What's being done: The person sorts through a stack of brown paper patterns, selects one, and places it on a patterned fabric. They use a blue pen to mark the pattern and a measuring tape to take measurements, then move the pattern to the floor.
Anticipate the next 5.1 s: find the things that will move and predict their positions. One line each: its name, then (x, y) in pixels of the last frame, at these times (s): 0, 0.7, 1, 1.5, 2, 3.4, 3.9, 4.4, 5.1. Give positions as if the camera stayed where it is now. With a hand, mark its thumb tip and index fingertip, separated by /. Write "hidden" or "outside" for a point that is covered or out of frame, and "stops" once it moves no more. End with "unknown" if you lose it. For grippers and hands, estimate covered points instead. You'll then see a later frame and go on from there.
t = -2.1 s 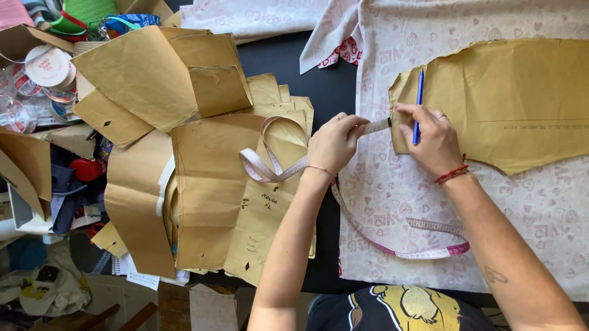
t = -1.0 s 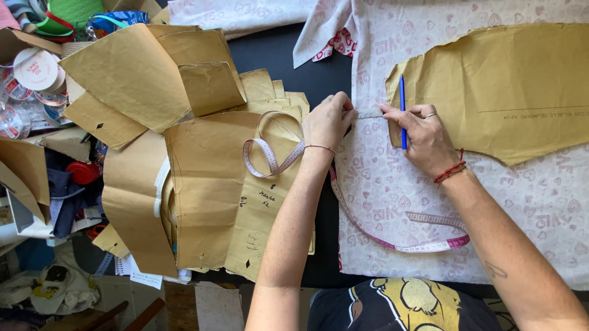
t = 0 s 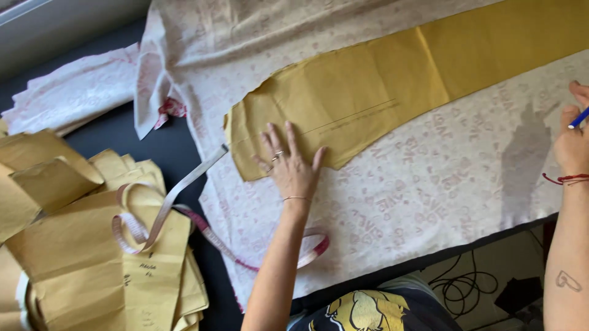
blue pen: (470, 98) (588, 47) outside outside outside outside outside outside (386, 18)
left hand: (325, 148)/(286, 123) (334, 144)/(300, 117) (334, 144)/(300, 116) (331, 142)/(300, 113) (343, 134)/(312, 109) outside (506, 51)/(514, 26) (518, 35)/(517, 17) (314, 91)/(276, 76)

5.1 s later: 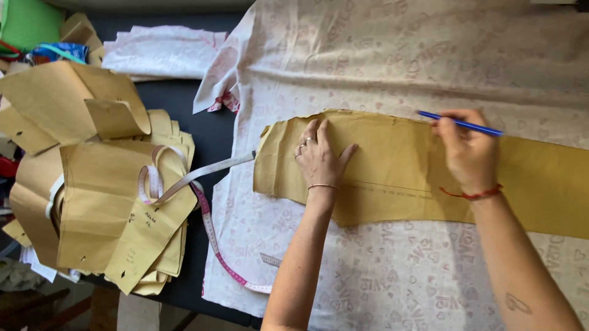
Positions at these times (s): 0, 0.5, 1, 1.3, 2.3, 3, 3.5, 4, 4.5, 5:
blue pen: (459, 123) (390, 110) (564, 150) outside (349, 103) (268, 151) (271, 189) (321, 207) (362, 229) (376, 235)
left hand: (355, 150)/(325, 122) (356, 153)/(320, 113) (360, 154)/(321, 115) (359, 155)/(321, 115) (341, 152)/(308, 123) (269, 184)/(262, 168) (249, 182)/(256, 179) (244, 185)/(255, 180) (339, 185)/(348, 182) (396, 192)/(428, 190)
right hand: (442, 119)/(442, 115) (377, 108)/(376, 107) (547, 145)/(543, 145) outside (340, 101)/(338, 103) (260, 159)/(261, 157) (264, 191)/(261, 189) (311, 209)/(310, 209) (351, 232)/(351, 228) (362, 231)/(361, 228)

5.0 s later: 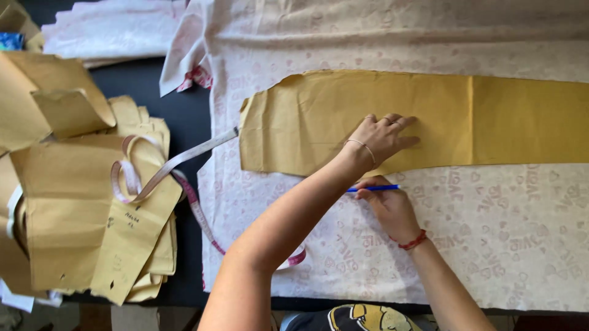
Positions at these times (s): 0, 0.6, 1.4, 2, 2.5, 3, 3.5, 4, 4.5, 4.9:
blue pen: (373, 188) (520, 162) (574, 166) outside outside outside (504, 230) (239, 152) stops
left hand: (383, 148)/(414, 141) (412, 143)/(422, 138) (576, 132)/outside (569, 132)/outside outside outside (361, 204)/(368, 204) (234, 164)/(206, 138) (227, 167)/(214, 147) (222, 167)/(213, 148)
right hand: (359, 188)/(357, 186) (509, 159)/(508, 159) (494, 172)/(493, 169) outside outside outside (491, 212)/(482, 202) (228, 154)/(220, 138) (230, 155)/(228, 145) (226, 154)/(228, 148)

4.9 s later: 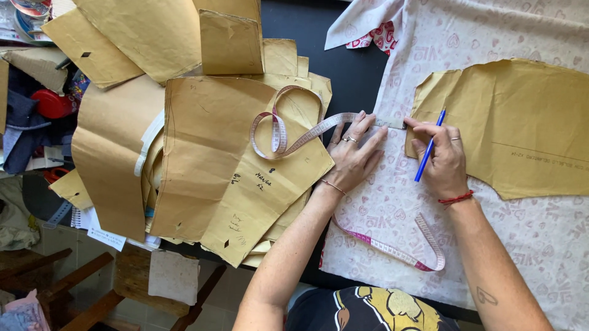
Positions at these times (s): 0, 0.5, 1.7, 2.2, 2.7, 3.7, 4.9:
long brown paper trouser pattern: (514, 127) (514, 127) (514, 127) (500, 125) (491, 123) (513, 108) (513, 108)
blue pen: (430, 145) (441, 125) (452, 159) (424, 159) (414, 155) (421, 66) (422, 45)
pink and white measuring tape: (322, 127) (320, 128) (319, 141) stops
left hand: (384, 151)/(388, 127) (378, 147)/(385, 130) (387, 137)/(385, 137) (388, 147)/(379, 146) (380, 147)/(371, 143) (400, 155)/(413, 135) (400, 155)/(415, 137)
right hand: (410, 139)/(414, 133) (405, 120)/(405, 114) (440, 152)/(444, 131) (411, 153)/(413, 134) (404, 149)/(405, 131) (400, 84)/(400, 81) (402, 62)/(403, 59)

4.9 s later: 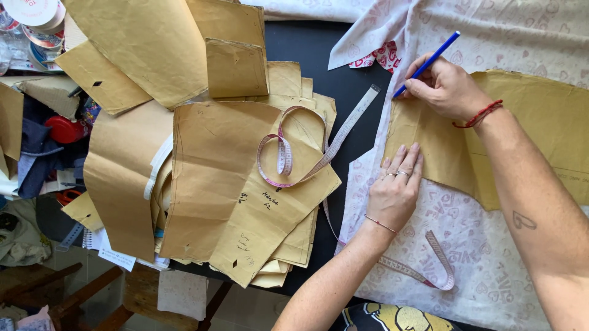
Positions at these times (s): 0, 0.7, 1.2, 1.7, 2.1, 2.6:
long brown paper trouser pattern: (525, 129) outside outside outside outside outside
blue pen: (426, 65) outside outside outside outside hidden
left hand: (408, 173)/(423, 155) (524, 235)/(510, 235) outside outside outside outside
right hand: (407, 82)/(407, 78) (581, 272)/outside outside outside outside outside

